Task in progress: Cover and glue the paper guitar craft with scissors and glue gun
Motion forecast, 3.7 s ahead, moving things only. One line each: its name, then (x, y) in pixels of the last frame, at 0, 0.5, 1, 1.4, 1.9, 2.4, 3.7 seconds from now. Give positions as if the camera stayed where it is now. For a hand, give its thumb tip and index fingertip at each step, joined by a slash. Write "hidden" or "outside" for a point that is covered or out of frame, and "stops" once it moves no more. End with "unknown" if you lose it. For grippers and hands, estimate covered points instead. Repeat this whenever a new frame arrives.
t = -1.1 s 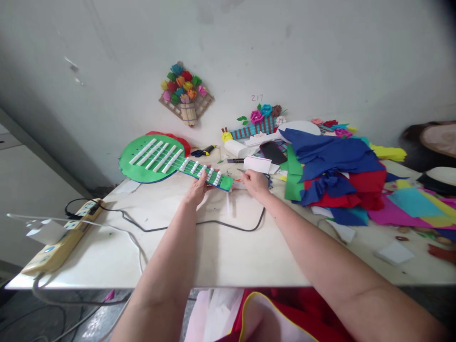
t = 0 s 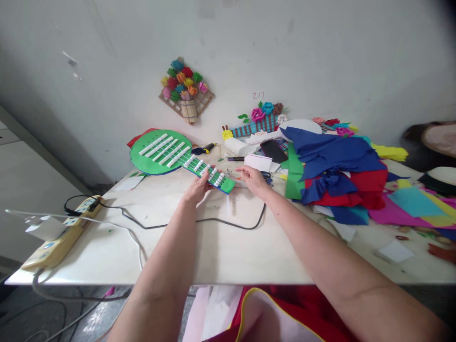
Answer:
green paper guitar: (176, 157) (175, 157) (175, 156) (171, 161) (168, 166) (162, 168) (157, 175)
white hot glue gun: (235, 186) (235, 186) (235, 186) (235, 186) (233, 184) (247, 173) (241, 177)
left hand: (208, 170)/(214, 167) (208, 170)/(214, 167) (207, 169)/(214, 167) (201, 166)/(209, 164) (196, 165)/(204, 166) (193, 164)/(201, 165) (187, 163)/(195, 168)

